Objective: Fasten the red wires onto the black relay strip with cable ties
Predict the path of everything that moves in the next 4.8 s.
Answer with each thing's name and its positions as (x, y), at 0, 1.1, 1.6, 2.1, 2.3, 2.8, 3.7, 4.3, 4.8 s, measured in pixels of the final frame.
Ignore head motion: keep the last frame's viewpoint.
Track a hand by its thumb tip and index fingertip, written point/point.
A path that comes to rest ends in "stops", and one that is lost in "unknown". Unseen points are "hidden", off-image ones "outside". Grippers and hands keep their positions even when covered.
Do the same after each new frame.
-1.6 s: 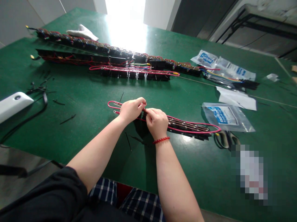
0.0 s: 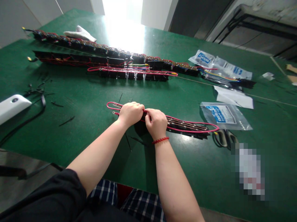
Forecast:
black relay strip with looped red wires: (164, 123) (162, 123) (161, 123) (161, 121) (160, 122) (160, 118) stops
left hand: (140, 109)/(141, 111) (142, 109)/(143, 111) (141, 110)/(141, 112) (141, 110)/(142, 112) (142, 110)/(143, 111) (152, 116)/(149, 109) stops
right hand: (148, 114)/(144, 111) (147, 115)/(144, 112) (145, 118)/(147, 112) (150, 121)/(158, 116) (151, 121)/(159, 117) (152, 117)/(159, 114) stops

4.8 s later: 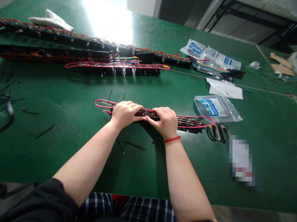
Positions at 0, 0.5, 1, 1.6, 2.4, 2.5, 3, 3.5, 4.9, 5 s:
black cable tie: (134, 146) (134, 146) (134, 146) (134, 146) (134, 146) (134, 146) (134, 146) hidden (146, 131) (147, 131)
right hand: (146, 116)/(152, 112) (146, 116)/(152, 113) (146, 116)/(153, 113) (146, 116)/(153, 113) (147, 116)/(153, 112) (147, 116)/(153, 112) (151, 115)/(154, 110) (119, 154)/(125, 142) (141, 130)/(140, 130) (141, 131)/(140, 131)

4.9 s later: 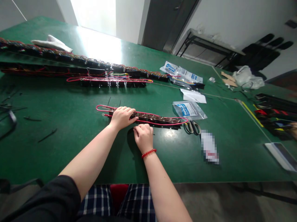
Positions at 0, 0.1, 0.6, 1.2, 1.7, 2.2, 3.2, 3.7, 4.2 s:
black cable tie: (138, 129) (139, 129) (140, 129) (151, 128) (150, 130) (150, 131) (148, 132) (148, 128) (153, 115)
right hand: (134, 129)/(133, 130) (134, 129)/(133, 130) (144, 128)/(142, 128) (156, 127)/(155, 126) (157, 126)/(157, 127) (159, 127)/(159, 125) (155, 126)/(153, 127) (154, 125)/(152, 126) (159, 112)/(156, 112)

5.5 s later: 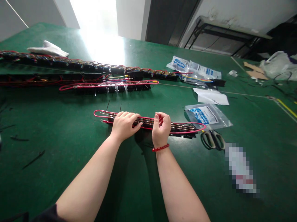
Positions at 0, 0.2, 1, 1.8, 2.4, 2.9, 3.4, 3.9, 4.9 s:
black cable tie: (155, 120) (156, 119) (155, 118) (155, 117) (155, 118) (155, 118) (155, 118) (156, 117) (148, 120)
right hand: (157, 116)/(155, 114) (158, 116)/(156, 114) (157, 115)/(156, 114) (157, 115)/(156, 114) (157, 115)/(156, 114) (157, 115)/(156, 114) (156, 116)/(156, 114) (157, 116)/(157, 114) (149, 121)/(147, 118)

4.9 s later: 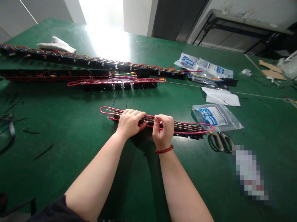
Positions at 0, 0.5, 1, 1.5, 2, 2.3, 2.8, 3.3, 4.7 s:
black relay strip with looped red wires: (156, 123) (156, 123) (153, 123) stops
black cable tie: (155, 119) (151, 120) (145, 121) (143, 121) (144, 118) (145, 118) stops
left hand: (147, 121)/(145, 115) (146, 120)/(145, 115) (142, 120)/(145, 113) (139, 116)/(142, 114) (142, 115)/(144, 108) (143, 115)/(145, 115) (143, 115)/(145, 117) stops
right hand: (156, 119)/(154, 116) (154, 120)/(152, 120) (147, 121)/(145, 122) (146, 123)/(144, 125) (146, 121)/(144, 121) (148, 120)/(146, 120) (148, 120)/(147, 122) (147, 120)/(147, 121) (148, 119)/(145, 119)

